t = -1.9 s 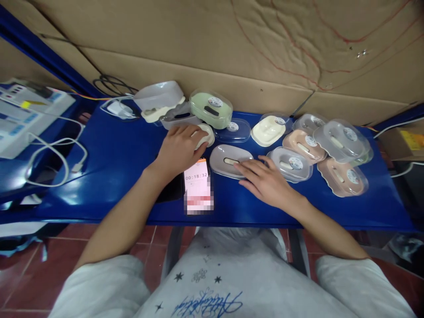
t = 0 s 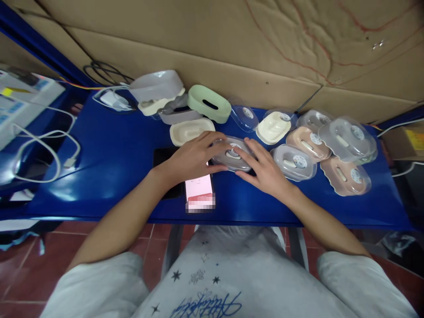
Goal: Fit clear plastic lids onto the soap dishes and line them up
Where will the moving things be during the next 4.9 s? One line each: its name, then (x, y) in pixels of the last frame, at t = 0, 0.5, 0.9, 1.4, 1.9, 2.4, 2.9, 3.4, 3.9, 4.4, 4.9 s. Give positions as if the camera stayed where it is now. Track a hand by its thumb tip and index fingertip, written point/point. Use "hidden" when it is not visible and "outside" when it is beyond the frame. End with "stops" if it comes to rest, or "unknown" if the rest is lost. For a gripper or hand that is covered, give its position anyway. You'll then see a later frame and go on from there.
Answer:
grey slotted soap dish: (231, 155) (235, 153) (306, 149) (315, 147) stops
clear plastic lid with sticker: (232, 153) (236, 150) (309, 146) (317, 144) stops
green slotted soap dish: (209, 104) (209, 104) (209, 104) (209, 104) (209, 104) (209, 104) (209, 104) (215, 105) (221, 124) (239, 153) (238, 155)
cream soap dish base: (191, 132) (191, 132) (191, 132) (191, 132) (198, 129) (231, 149) (232, 156) (234, 158) (239, 161) (238, 172) (238, 172)
left hand: (227, 166)/(233, 148) (226, 159)/(233, 138) (232, 166)/(239, 148) (229, 159)/(231, 148) (205, 146)/(203, 138) (232, 175)/(237, 162) (235, 180)/(240, 169) (204, 129)/(212, 109) (216, 141)/(218, 135) (230, 171)/(235, 168) (227, 170)/(233, 169)
right hand: (238, 171)/(233, 148) (243, 171)/(238, 147) (303, 167)/(325, 143) (290, 170)/(312, 142) (236, 139)/(241, 117) (245, 138)/(248, 118) (249, 143)/(246, 124) (237, 172)/(231, 161) (249, 172)/(244, 148) (242, 178)/(234, 168) (245, 175)/(235, 170)

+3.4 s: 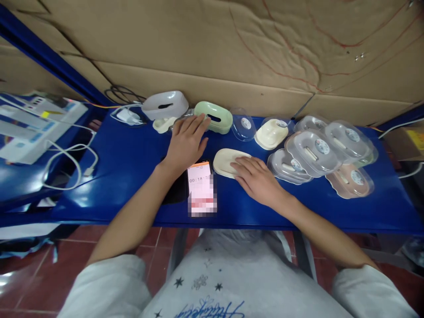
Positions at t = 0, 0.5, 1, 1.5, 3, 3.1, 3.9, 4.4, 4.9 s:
green slotted soap dish: (214, 117) (219, 133) (236, 159) (236, 161) (231, 162) (230, 163) (238, 132) (234, 126) (234, 126)
cream soap dish base: (232, 163) (235, 167) (236, 178) (236, 178) hidden hidden hidden hidden hidden
clear plastic lid with sticker: (244, 126) (244, 126) (244, 126) (244, 126) (233, 161) (232, 161) (238, 127) (235, 122) (235, 122)
grey slotted soap dish: (183, 119) (183, 119) (183, 119) (183, 119) (183, 119) (183, 119) (183, 119) (194, 126) (206, 131)
cream soap dish base: (271, 134) (271, 134) (271, 134) (271, 134) (271, 134) (271, 134) (271, 134) (273, 135) (248, 150)
left hand: (205, 139)/(212, 120) (216, 149)/(218, 143) (230, 176)/(235, 173) (228, 176)/(233, 175) (229, 177)/(233, 160) (229, 177)/(232, 160) (225, 141)/(229, 125) (203, 144)/(205, 132) (206, 134)/(206, 131)
right hand: (237, 177)/(230, 167) (247, 177)/(242, 155) (242, 183)/(233, 173) (244, 180)/(235, 175) (242, 177)/(231, 165) (241, 178)/(230, 166) (241, 171)/(237, 151) (244, 157)/(251, 143) (229, 177)/(220, 164)

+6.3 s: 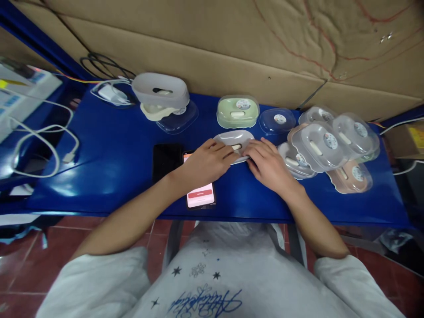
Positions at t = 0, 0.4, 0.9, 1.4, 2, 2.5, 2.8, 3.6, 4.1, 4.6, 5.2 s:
grey slotted soap dish: (234, 146) (236, 147) (230, 139) (216, 127) (222, 130) (231, 142) (234, 144) (229, 140) (228, 140) (238, 140) (279, 115)
cream soap dish base: (237, 161) (235, 157) (233, 152) hidden hidden hidden hidden hidden hidden hidden hidden
clear plastic lid with sticker: (277, 121) (278, 119) (269, 133) (253, 144) (236, 161) (238, 148) (235, 141) (230, 136) (229, 137) (238, 137) (279, 111)
left hand: (228, 162)/(238, 156) (227, 163)/(237, 158) (221, 151)/(223, 149) (204, 139)/(208, 136) (210, 143)/(217, 140) (217, 148)/(226, 132) (228, 161)/(238, 142) (219, 150)/(226, 137) (219, 151)/(224, 139) (226, 154)/(235, 141) (248, 133)/(264, 118)
right hand: (251, 161)/(241, 157) (259, 134)/(269, 117) (260, 148)/(253, 131) (251, 158)/(240, 142) (236, 177)/(231, 151) (238, 165)/(239, 142) (236, 157)/(231, 141) (242, 155)/(232, 136) (241, 154)/(231, 137) (241, 156)/(235, 137) (252, 152)/(246, 138)

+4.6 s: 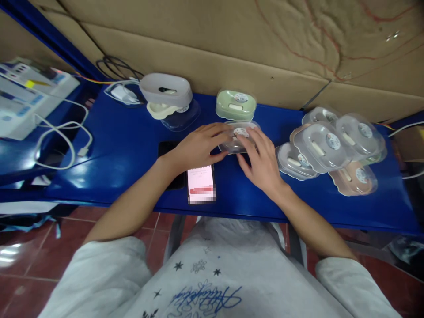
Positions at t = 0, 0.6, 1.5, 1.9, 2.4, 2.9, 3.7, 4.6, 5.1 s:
grey slotted soap dish: (239, 139) (279, 114) stops
clear plastic lid with sticker: (240, 136) (281, 111) stops
grey slotted soap dish: (166, 89) (166, 89) (232, 131) (234, 138) (241, 135) (254, 118) (239, 145) (235, 139) (238, 140)
cream soap dish base: (164, 110) (164, 110) (164, 110) (164, 110) (177, 103) (241, 151) (236, 160) hidden hidden
clear plastic lid with sticker: (183, 117) (183, 117) (183, 117) (183, 117) (183, 117) (183, 117) (183, 117) (201, 109) (238, 136)
left hand: (226, 152)/(235, 139) (249, 132)/(265, 117) (226, 146)/(232, 143) (223, 147)/(227, 142) (186, 117)/(189, 113) (232, 162)/(238, 165) (226, 156)/(233, 152) (201, 115)/(195, 109) (227, 151)/(233, 138)
right hand: (241, 154)/(235, 136) (252, 150)/(246, 136) (240, 156)/(235, 142) (233, 162)/(235, 152) (245, 150)/(243, 141) (264, 142)/(262, 130) (249, 161)/(239, 149) (249, 157)/(248, 130) (247, 155)/(254, 126)

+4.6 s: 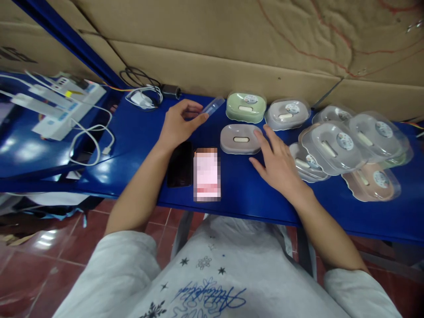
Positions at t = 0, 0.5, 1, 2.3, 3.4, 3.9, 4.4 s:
grey slotted soap dish: (241, 139) (243, 140) (239, 142) (235, 134) (209, 120) (204, 108) (205, 103)
clear plastic lid with sticker: (207, 110) (240, 135) (236, 137) (234, 130) (211, 112) (204, 92) (208, 81)
left hand: (209, 116)/(203, 111) (233, 151)/(239, 138) (233, 155)/(241, 145) (226, 144)/(228, 136) (205, 130)/(202, 117) (202, 123)/(199, 112) (202, 122)/(201, 109)
right hand: (254, 157)/(254, 130) (253, 155)/(261, 126) (249, 156)/(257, 133) (251, 155)/(243, 132) (242, 171)/(235, 159) (241, 166)/(234, 158) (234, 169)/(234, 162)

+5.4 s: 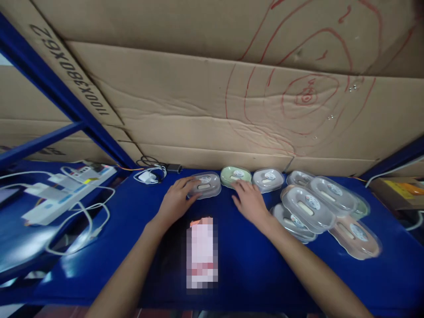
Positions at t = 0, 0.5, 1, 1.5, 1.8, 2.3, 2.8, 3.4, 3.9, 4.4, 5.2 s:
green slotted soap dish: (236, 178) (234, 187) (232, 184) (228, 188) (224, 185) stops
grey slotted soap dish: (268, 180) (268, 180) (268, 180) (268, 180) (268, 180) (272, 181) (264, 182) (217, 202) (185, 178) (191, 178) (217, 170)
cream soap dish base: hidden hidden hidden hidden hidden hidden hidden (217, 211) (199, 197) (184, 186) (194, 179)
clear plastic lid with sticker: (268, 177) (268, 177) (268, 177) (268, 177) (268, 177) (272, 177) (265, 176) (219, 198) hidden hidden hidden
grey slotted soap dish: (203, 185) (202, 191) (204, 189) (198, 186) (188, 185) stops
cream soap dish base: hidden hidden (207, 204) (207, 204) (207, 204) (205, 201) (204, 202) (197, 207) stops
clear plastic lid with sticker: (204, 181) (195, 177) (195, 177) (195, 177) (195, 177) (195, 177) (195, 177) (195, 177) hidden hidden hidden
left hand: (198, 194)/(200, 184) (202, 193)/(203, 187) (205, 197)/(208, 189) (200, 194)/(204, 185) (195, 192)/(198, 182) (205, 197)/(208, 191) (208, 198)/(211, 193) (224, 222)/(205, 178) (199, 186)/(170, 167) (197, 188)/(188, 168) (186, 182)/(179, 172)
right hand: (235, 202)/(229, 192) (237, 183)/(235, 173) (231, 199)/(227, 193) (234, 190)/(226, 184) (233, 190)/(220, 186) (260, 185)/(251, 173) (260, 186)/(250, 174) (218, 216)/(201, 189) (221, 185)/(210, 165) (201, 183)/(197, 186) (223, 176)/(215, 171)

